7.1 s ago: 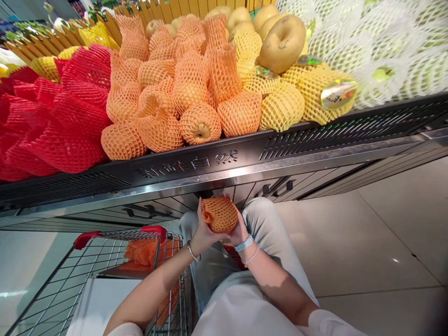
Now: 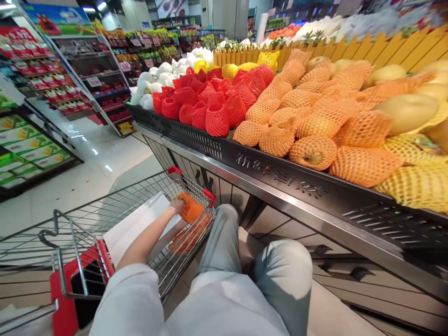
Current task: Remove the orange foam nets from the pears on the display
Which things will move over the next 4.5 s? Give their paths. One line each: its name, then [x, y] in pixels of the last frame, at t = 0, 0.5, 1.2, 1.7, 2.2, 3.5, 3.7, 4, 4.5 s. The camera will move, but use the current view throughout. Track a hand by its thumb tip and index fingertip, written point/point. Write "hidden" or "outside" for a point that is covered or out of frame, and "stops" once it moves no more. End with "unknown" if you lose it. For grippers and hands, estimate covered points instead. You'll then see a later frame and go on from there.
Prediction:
orange foam net: [189, 207] [190, 206] [297, 200] [297, 215] [293, 209] [286, 224] [284, 219] [288, 223] [280, 209]
left hand: [189, 206]/[186, 204] [194, 205]/[191, 202] [275, 197]/[283, 193] [277, 205]/[276, 200] [280, 209]/[273, 209] [283, 217]/[281, 220] [276, 203]/[277, 207] [282, 212]/[286, 213] [279, 206]/[273, 203]

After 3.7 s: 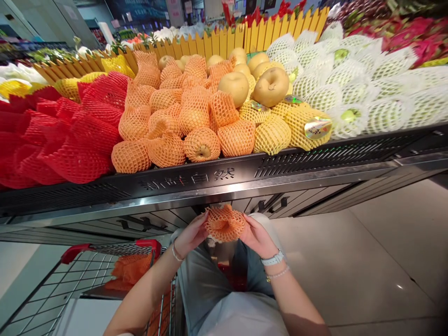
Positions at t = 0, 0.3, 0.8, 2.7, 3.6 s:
yellow-brown pear: [234, 89] [234, 89] [234, 89] [234, 89] [240, 67]
orange foam net: [225, 223] [229, 225] [217, 215] [185, 209] [196, 217]
left hand: [210, 213]/[214, 214] [218, 221]/[223, 214] [213, 215]/[209, 213] [176, 210]/[192, 197] [187, 211]/[201, 204]
right hand: [242, 212]/[231, 214] [249, 215]/[235, 210] [239, 218]/[240, 213] [239, 215]/[232, 205] [240, 90]/[242, 45]

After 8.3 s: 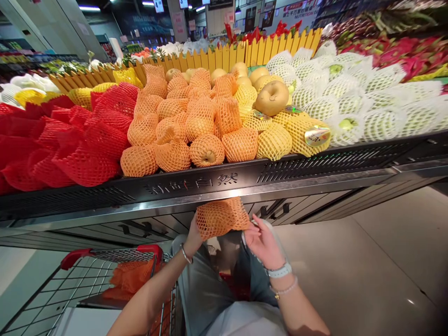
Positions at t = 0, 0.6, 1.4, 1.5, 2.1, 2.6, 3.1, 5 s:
yellow-brown pear: [214, 218] [222, 223] [226, 223] [226, 223] [233, 223] [218, 223] [216, 226] [223, 230]
orange foam net: [221, 217] [220, 224] [223, 223] [223, 223] [234, 223] [213, 221] [213, 225] [218, 229]
left hand: [214, 223]/[210, 209] [216, 224]/[220, 221] [218, 222]/[220, 216] [218, 223]/[220, 216] [215, 227]/[212, 211] [209, 222]/[209, 216] [205, 215]/[213, 216] [231, 254]/[209, 214]
right hand: [249, 216]/[247, 218] [224, 227]/[221, 209] [238, 214]/[230, 204] [239, 213]/[230, 205] [246, 214]/[237, 210] [236, 222]/[226, 215] [239, 222]/[227, 218] [238, 218]/[229, 215]

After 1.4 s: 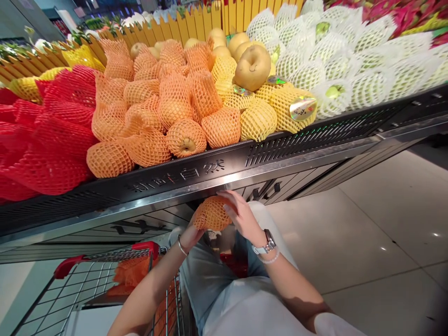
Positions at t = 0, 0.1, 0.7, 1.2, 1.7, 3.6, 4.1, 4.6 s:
yellow-brown pear: [216, 214] [215, 214] [225, 211] [208, 215] [207, 217] [213, 221] [205, 210] [217, 216]
orange foam net: [213, 214] [213, 214] [226, 211] [203, 213] [204, 217] [208, 221] [199, 209] [211, 216]
left hand: [207, 214]/[210, 206] [208, 214]/[210, 206] [204, 219]/[201, 203] [198, 215]/[199, 207] [194, 207]/[203, 207] [222, 243]/[199, 206] [192, 217]/[197, 205] [216, 241]/[198, 201]
right hand: [225, 203]/[218, 193] [226, 202]/[218, 194] [237, 200]/[228, 198] [225, 211]/[215, 205] [229, 210]/[217, 207] [227, 207]/[218, 205] [240, 215]/[234, 195] [230, 202]/[224, 195]

